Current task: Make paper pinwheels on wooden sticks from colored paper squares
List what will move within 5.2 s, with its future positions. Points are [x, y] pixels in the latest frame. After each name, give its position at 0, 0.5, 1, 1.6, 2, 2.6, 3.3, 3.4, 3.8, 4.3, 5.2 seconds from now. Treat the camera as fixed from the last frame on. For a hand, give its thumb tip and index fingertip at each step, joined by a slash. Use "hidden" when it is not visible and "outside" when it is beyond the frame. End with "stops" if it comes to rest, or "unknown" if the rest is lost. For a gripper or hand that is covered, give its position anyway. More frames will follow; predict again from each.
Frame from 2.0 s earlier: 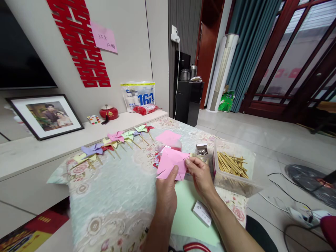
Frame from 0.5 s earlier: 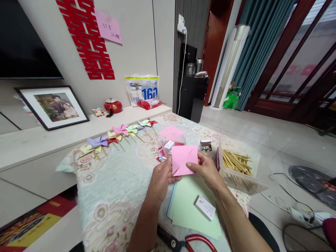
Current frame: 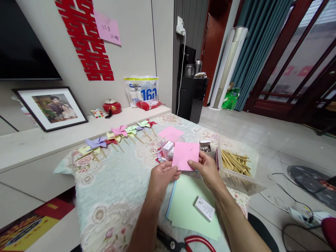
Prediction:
pink paper square with diagonal cuts: [186, 156] [183, 155] [172, 158] [173, 159] [173, 159] [173, 160] [173, 160] [173, 160] [174, 160] [175, 159] [177, 162]
left hand: [181, 166]/[177, 164] [186, 161]/[183, 155] [173, 160]/[169, 155] [174, 162]/[172, 156] [174, 163]/[171, 156] [177, 164]/[172, 158] [176, 164]/[173, 159] [176, 164]/[173, 158] [177, 163]/[174, 159] [181, 164]/[179, 158] [183, 165]/[183, 163]
right hand: [188, 161]/[189, 151] [185, 161]/[187, 152] [190, 159]/[194, 146] [185, 168]/[176, 168] [185, 169]/[175, 168] [180, 170]/[175, 168] [181, 172]/[174, 172] [181, 172]/[175, 174] [180, 171]/[179, 175] [183, 166]/[182, 169] [187, 164]/[186, 169]

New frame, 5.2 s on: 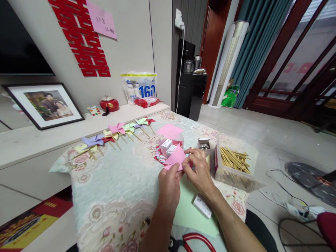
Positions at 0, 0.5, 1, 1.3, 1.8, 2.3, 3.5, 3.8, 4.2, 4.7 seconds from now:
pink paper square with diagonal cuts: [175, 160] [177, 159] [176, 159] [177, 159] [177, 160] [184, 169] [185, 166] [183, 167] [179, 166] [171, 162]
right hand: [186, 162]/[185, 167] [187, 163]/[185, 167] [185, 162]/[185, 166] [185, 162]/[185, 167] [185, 162]/[185, 165] [188, 165]/[188, 145] [188, 167]/[190, 142] [186, 168]/[187, 144] [185, 166]/[189, 144] [186, 165]/[181, 158]

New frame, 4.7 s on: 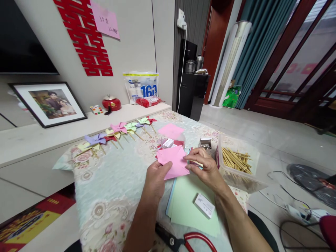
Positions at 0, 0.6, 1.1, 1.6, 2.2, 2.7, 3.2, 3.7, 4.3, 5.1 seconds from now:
pink paper square with diagonal cuts: [173, 162] [176, 163] [177, 163] [179, 162] [178, 162] [178, 162] [178, 164] stops
left hand: [175, 162]/[172, 159] [177, 165]/[174, 160] [178, 165]/[176, 164] [182, 167]/[180, 161] [182, 166]/[180, 163] [182, 167]/[180, 164] [183, 167]/[181, 164] [182, 169]/[180, 167] [182, 168]/[181, 166] [185, 168]/[183, 166]
right hand: [187, 165]/[183, 157] [186, 172]/[179, 174] [185, 172]/[178, 175] [181, 170]/[185, 174] [180, 169]/[186, 172] [182, 168]/[186, 169] [184, 169]/[187, 173] stops

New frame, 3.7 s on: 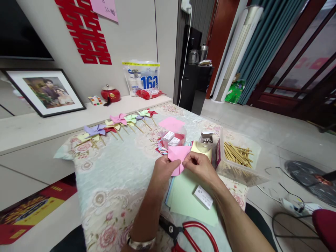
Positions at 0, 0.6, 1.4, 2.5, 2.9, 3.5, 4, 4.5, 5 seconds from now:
pink paper square with diagonal cuts: [179, 158] [179, 158] [179, 158] [185, 169] [187, 165] [187, 156] [184, 158] [176, 156] [177, 159]
left hand: [182, 162]/[181, 159] [183, 161]/[182, 159] [185, 161]/[183, 158] [186, 175]/[190, 171] [186, 163]/[185, 160] [191, 157]/[189, 150] [186, 158]/[185, 155] [179, 155]/[177, 150] [179, 158]/[176, 158]
right hand: [185, 163]/[187, 166] [186, 163]/[186, 166] [185, 162]/[187, 166] [191, 172]/[182, 145] [191, 167]/[186, 141] [188, 157]/[192, 137] [187, 157]/[188, 139] [189, 159]/[186, 150] [188, 165]/[182, 168]

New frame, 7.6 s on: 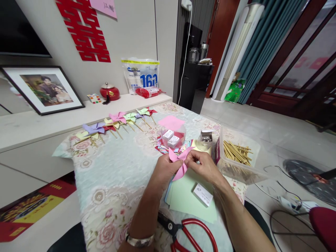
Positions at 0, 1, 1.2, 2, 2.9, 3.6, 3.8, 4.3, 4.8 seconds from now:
pink paper square with diagonal cuts: [180, 162] [182, 164] [185, 170] [185, 170] [186, 155] [181, 156] [179, 156] stops
left hand: [184, 161]/[181, 163] [184, 166]/[183, 165] [186, 172]/[185, 172] [188, 172]/[187, 169] [193, 155]/[191, 146] [188, 157]/[187, 150] [183, 155]/[183, 149] [180, 155]/[180, 149] [180, 158]/[181, 155]
right hand: [188, 161]/[191, 166] [195, 152]/[195, 140] [191, 165]/[191, 138] [194, 170]/[183, 142] [189, 154]/[195, 132] [188, 154]/[189, 137] [191, 152]/[191, 140] [188, 160]/[181, 159] [187, 163]/[183, 164]

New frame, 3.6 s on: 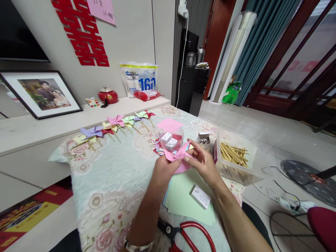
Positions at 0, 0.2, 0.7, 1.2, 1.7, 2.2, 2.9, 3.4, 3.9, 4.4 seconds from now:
left hand: [186, 159]/[185, 152] [180, 158]/[180, 152] [178, 157]/[178, 151] [178, 161]/[179, 157] [179, 161]/[180, 158] [180, 162]/[180, 158] [179, 161]/[179, 158] [182, 162]/[182, 159] stops
right hand: [185, 156]/[187, 139] [189, 155]/[188, 142] [185, 162]/[179, 161] [185, 165]/[180, 166] [183, 169]/[178, 171] [184, 164]/[184, 168] [185, 167]/[180, 167] [183, 165]/[185, 169] stops

